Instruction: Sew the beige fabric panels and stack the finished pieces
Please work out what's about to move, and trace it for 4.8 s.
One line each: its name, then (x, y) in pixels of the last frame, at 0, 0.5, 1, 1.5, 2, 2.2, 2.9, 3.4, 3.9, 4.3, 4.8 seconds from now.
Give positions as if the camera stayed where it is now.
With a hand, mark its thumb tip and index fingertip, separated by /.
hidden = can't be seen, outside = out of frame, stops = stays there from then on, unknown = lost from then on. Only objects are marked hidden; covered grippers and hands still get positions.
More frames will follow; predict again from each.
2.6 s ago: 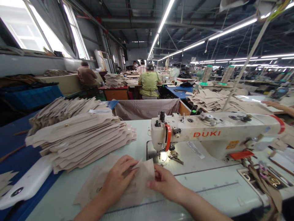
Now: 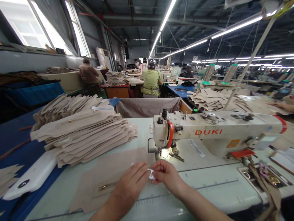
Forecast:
beige fabric panel with zipper: (110, 181) (113, 180) (114, 180) (115, 178) (115, 179) (114, 179) (114, 179) (123, 175) (126, 170) stops
white satin label: (146, 172) (148, 162) (151, 164) (152, 164) (152, 164) (152, 164) (139, 161) (144, 157) (146, 154) stops
left hand: (144, 179)/(151, 174) (147, 163)/(152, 166) (149, 167)/(152, 169) (149, 165)/(153, 167) (148, 165)/(153, 166) (148, 165)/(153, 166) (151, 171)/(155, 165) (157, 166)/(160, 161) (159, 162)/(162, 157) stops
right hand: (149, 173)/(152, 171) (158, 181)/(151, 176) (152, 196)/(148, 182) (153, 196)/(148, 181) (152, 196)/(148, 182) (152, 196)/(148, 181) (157, 171)/(156, 169) (162, 165)/(161, 165) (163, 160)/(163, 163) stops

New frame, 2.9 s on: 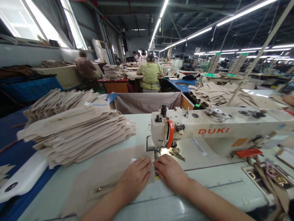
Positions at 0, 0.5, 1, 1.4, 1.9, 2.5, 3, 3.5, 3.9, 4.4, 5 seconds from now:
beige fabric panel with zipper: (109, 182) (119, 176) (123, 171) (124, 169) (124, 169) (122, 170) stops
white satin label: (137, 161) (142, 157) (144, 154) (145, 152) (144, 152) (144, 153) (144, 152) (144, 154) stops
left hand: (149, 171)/(154, 164) (156, 166)/(159, 160) (158, 161)/(161, 156) (158, 160)/(162, 156) (158, 160)/(161, 155) (157, 160)/(159, 162) (158, 160)/(162, 158) (157, 162)/(161, 158) (154, 164)/(159, 162) (152, 161)/(157, 161) (152, 160)/(158, 160)
right hand: (156, 171)/(155, 169) (161, 165)/(160, 165) (162, 159)/(162, 162) (163, 157)/(162, 160) (162, 157)/(162, 160) (163, 157)/(161, 159) (163, 158)/(162, 161) (163, 166)/(161, 166) (161, 177)/(158, 174) (157, 190)/(154, 177) (158, 189)/(154, 176)

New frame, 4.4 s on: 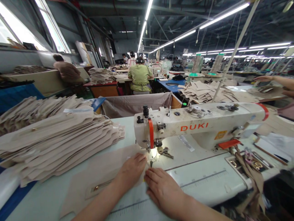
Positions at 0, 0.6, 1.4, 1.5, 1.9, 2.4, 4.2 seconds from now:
beige fabric panel with zipper: (107, 179) (107, 179) (106, 180) (106, 180) (109, 176) (110, 176) outside
white satin label: (130, 158) (130, 158) (130, 160) (130, 160) (132, 157) (131, 157) (122, 204)
left hand: (141, 163)/(147, 163) (141, 163)/(147, 162) (143, 169)/(149, 163) (144, 169)/(150, 161) (145, 164)/(151, 157) (146, 163)/(150, 157) outside/(107, 214)
right hand: (145, 193)/(143, 180) (146, 192)/(142, 179) (151, 167)/(150, 166) (151, 166)/(150, 166) (152, 161)/(151, 163) (151, 160)/(151, 162) (154, 169)/(150, 168)

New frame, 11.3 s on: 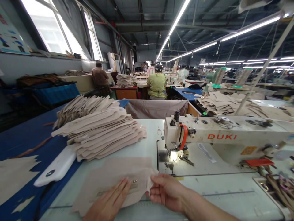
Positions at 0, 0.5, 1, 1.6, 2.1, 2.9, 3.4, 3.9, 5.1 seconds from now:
beige fabric panel with zipper: (115, 185) (116, 183) (118, 184) (122, 180) (126, 172) (128, 169) (127, 176) stops
white satin label: hidden hidden hidden hidden hidden (209, 152) (164, 178) (157, 170) (161, 160)
left hand: (115, 200)/(130, 185) (114, 198)/(130, 183) (118, 198)/(137, 181) (158, 171)/(161, 160) (158, 172)/(163, 160) (157, 169)/(161, 159) (170, 174)/(167, 169) (155, 165)/(154, 162) (158, 162)/(163, 163)

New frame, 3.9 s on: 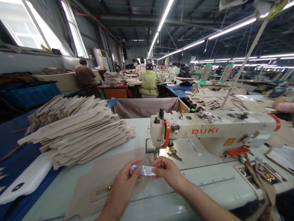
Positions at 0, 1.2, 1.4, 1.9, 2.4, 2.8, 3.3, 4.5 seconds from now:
beige fabric panel with zipper: (108, 183) (112, 181) (111, 182) (111, 181) (111, 181) (112, 181) (119, 175) (123, 167)
white satin label: (143, 171) (148, 160) (149, 164) (151, 166) (150, 166) (137, 163) (140, 158) (143, 153)
left hand: (140, 165)/(141, 162) (145, 162)/(151, 162) (146, 165)/(152, 167) (146, 167)/(152, 169) (146, 167)/(152, 169) (147, 171)/(154, 168) (153, 166)/(157, 160) (156, 159)/(160, 155)
right hand: (150, 170)/(153, 168) (157, 172)/(152, 169) (153, 188)/(149, 181) (154, 186)/(150, 180) (156, 183)/(151, 180) (155, 173)/(154, 171) (159, 164)/(158, 164) (160, 159)/(160, 161)

